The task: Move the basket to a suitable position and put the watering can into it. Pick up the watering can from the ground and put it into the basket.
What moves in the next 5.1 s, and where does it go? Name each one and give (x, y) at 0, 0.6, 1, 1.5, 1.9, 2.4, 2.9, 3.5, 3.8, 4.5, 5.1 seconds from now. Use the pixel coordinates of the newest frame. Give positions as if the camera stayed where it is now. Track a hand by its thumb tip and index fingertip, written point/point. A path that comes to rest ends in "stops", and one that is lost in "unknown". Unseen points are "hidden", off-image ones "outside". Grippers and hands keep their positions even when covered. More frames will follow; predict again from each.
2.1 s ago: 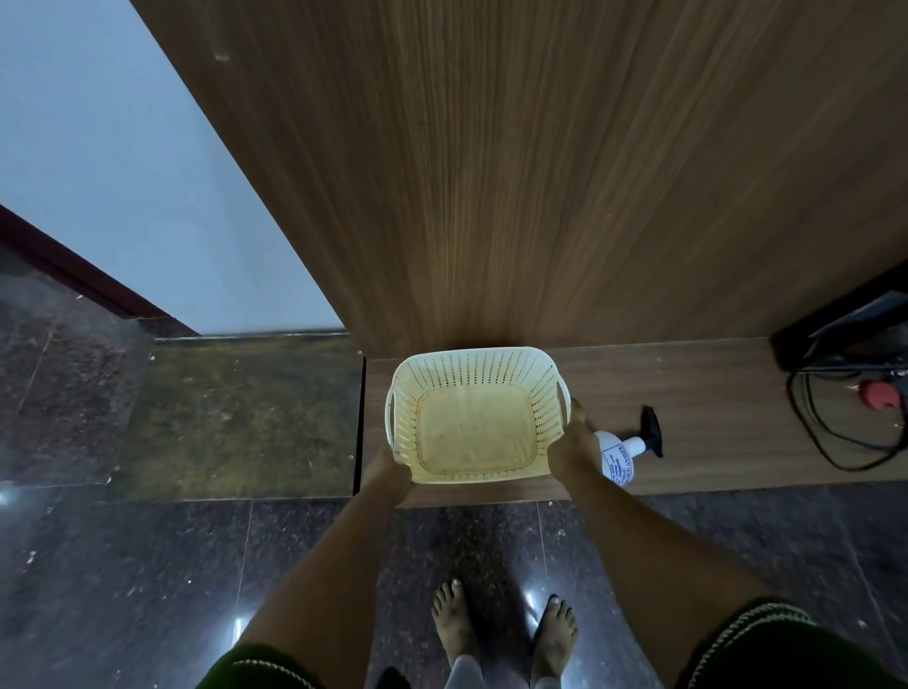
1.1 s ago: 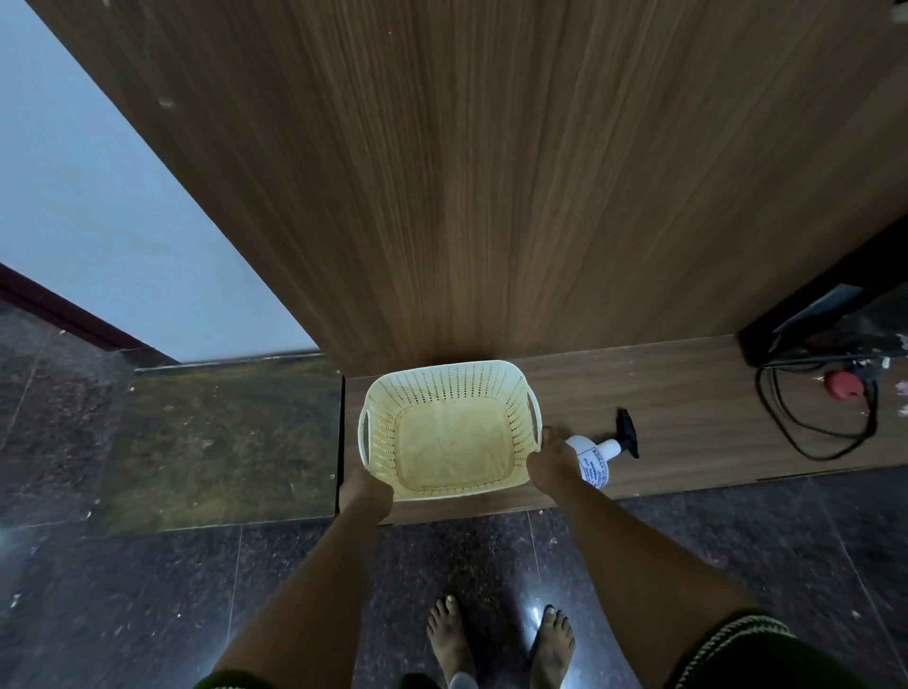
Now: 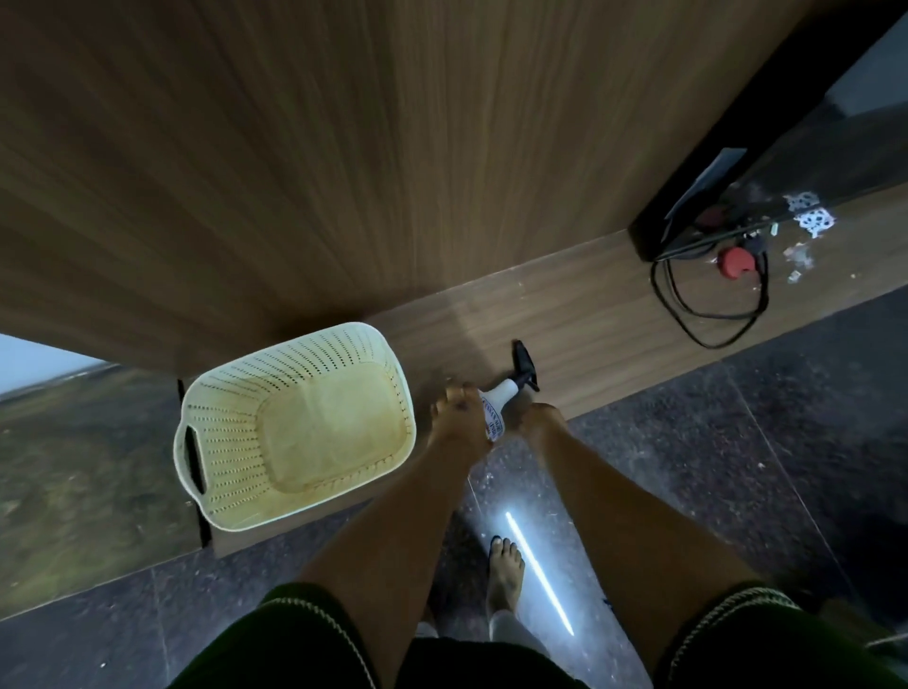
white spray bottle with black trigger: (494, 402) (511, 390) (446, 383) (217, 409) (92, 448) (172, 436) (238, 423) (247, 419) stops
left hand: (493, 437)/(465, 388) (524, 430)/(484, 387) (481, 441)/(411, 393) (286, 467)/(141, 420) (108, 525)/(60, 428) (108, 415)/(125, 388) (194, 406)/(219, 395) (202, 407)/(230, 391) (202, 406)/(227, 386) (158, 428)/(165, 386) outside
right hand: (523, 407)/(526, 410) (522, 377)/(515, 393) (468, 347)/(456, 358) (144, 398)/(212, 372) (51, 447)/(66, 398) (181, 431)/(194, 411) (241, 428)/(256, 401) (253, 421)/(261, 398) (255, 422)/(270, 397) (252, 409)/(279, 359) (74, 362)/(99, 278)

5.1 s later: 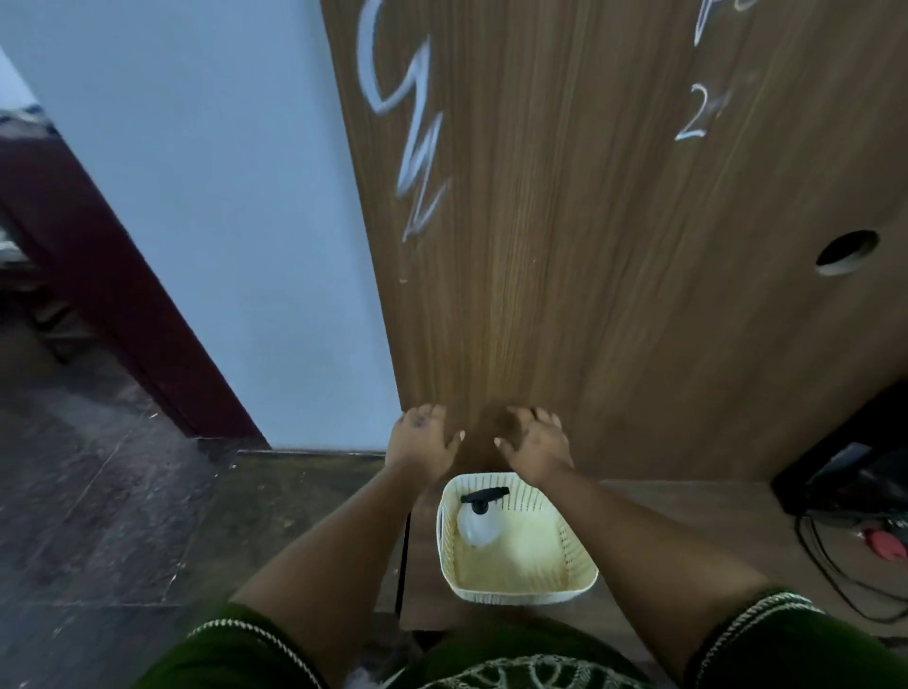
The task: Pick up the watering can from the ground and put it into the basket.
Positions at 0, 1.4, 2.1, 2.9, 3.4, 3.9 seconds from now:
left hand: (459, 430)/(438, 409) outside outside outside outside outside
right hand: (496, 437)/(509, 407) outside outside outside outside outside

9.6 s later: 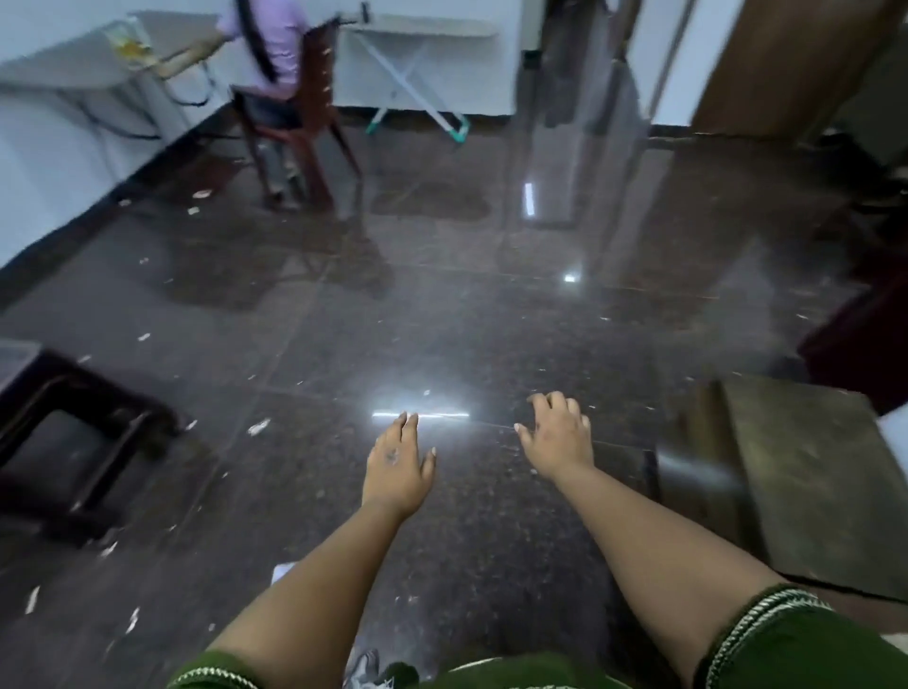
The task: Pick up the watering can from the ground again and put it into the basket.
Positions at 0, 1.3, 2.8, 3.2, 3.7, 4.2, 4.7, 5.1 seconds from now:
white spray bottle with black trigger: (282, 572) (282, 572) (210, 508) (180, 408) (336, 349) (615, 397) outside outside
left hand: (430, 447)/(411, 413) (254, 592)/(214, 605) (209, 503)/(188, 526) (169, 402)/(133, 424) (327, 341)/(299, 350) (615, 386)/(572, 372) outside outside
right hand: (518, 425)/(533, 408) (291, 537)/(318, 519) (265, 473)/(263, 471) (251, 383)/(248, 378) (397, 351)/(396, 347) (687, 439)/(691, 431) outside outside

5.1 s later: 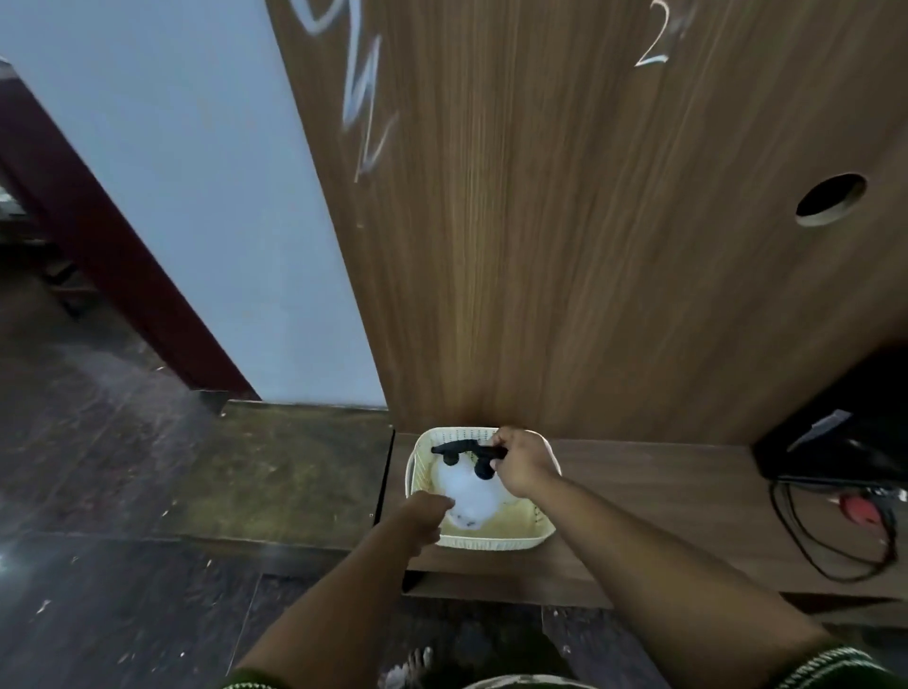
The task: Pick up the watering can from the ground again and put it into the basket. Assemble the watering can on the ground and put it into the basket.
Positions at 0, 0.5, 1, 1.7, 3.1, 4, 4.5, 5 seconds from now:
white spray bottle with black trigger: (451, 466) (451, 466) (459, 459) (460, 458) (465, 453) hidden hidden hidden
white spray bottle with black trigger: (475, 496) (437, 496) (442, 495) (445, 491) hidden hidden hidden hidden
left hand: (451, 502)/(440, 508) (392, 471)/(400, 474) (442, 429)/(441, 406) (447, 437)/(454, 442) (551, 484)/(558, 464) outside outside outside
right hand: (498, 459)/(488, 446) (453, 483)/(448, 486) (450, 489)/(450, 489) (459, 490)/(457, 488) (610, 545)/(623, 550) outside outside outside

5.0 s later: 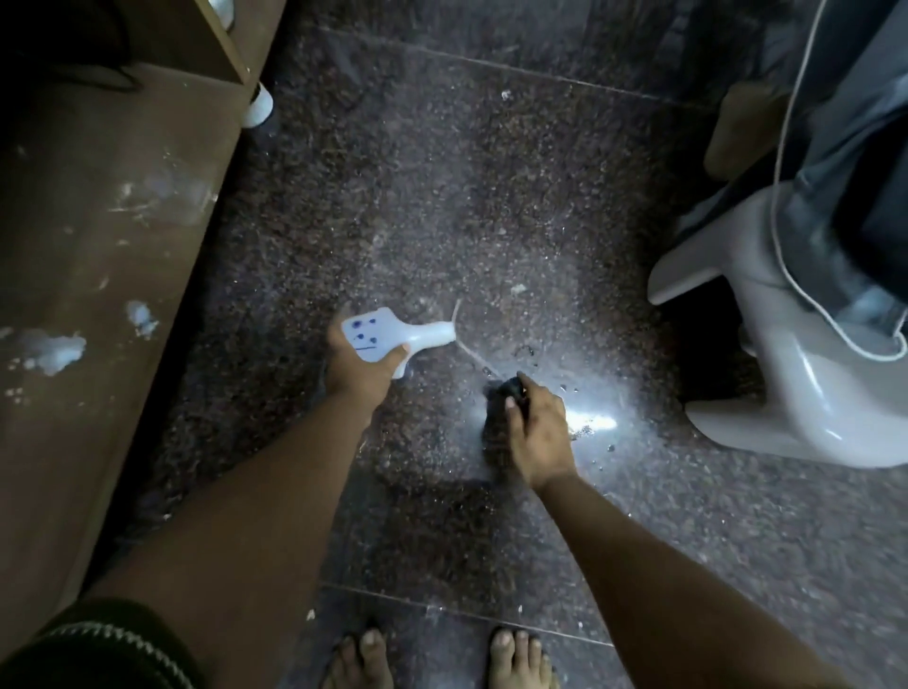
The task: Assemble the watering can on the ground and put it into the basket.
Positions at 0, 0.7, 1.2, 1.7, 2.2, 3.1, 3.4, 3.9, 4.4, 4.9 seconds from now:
white spray bottle body: (389, 338) (345, 341) (367, 369) (339, 372) (347, 376) (341, 381) (343, 379) (393, 389) (398, 405) (389, 397)
black spray head with tube: (514, 393) (533, 445) (501, 422) (528, 428) (527, 427) (529, 436) (525, 434) (483, 389) (487, 416) (441, 348)
left hand: (406, 347)/(344, 320) (364, 349)/(295, 330) (379, 380)/(328, 341) (353, 378)/(288, 363) (360, 380)/(297, 368) (356, 387)/(291, 373) (358, 387)/(295, 368) (410, 399)/(363, 360) (408, 421)/(359, 375) (393, 394)/(350, 382)
right hand: (511, 399)/(524, 370) (534, 412)/(521, 422) (494, 391)/(489, 407) (521, 391)/(512, 408) (519, 393)/(514, 410) (522, 405)/(514, 421) (517, 404)/(514, 420) (454, 397)/(461, 383) (459, 400)/(449, 405) (444, 392)/(418, 352)

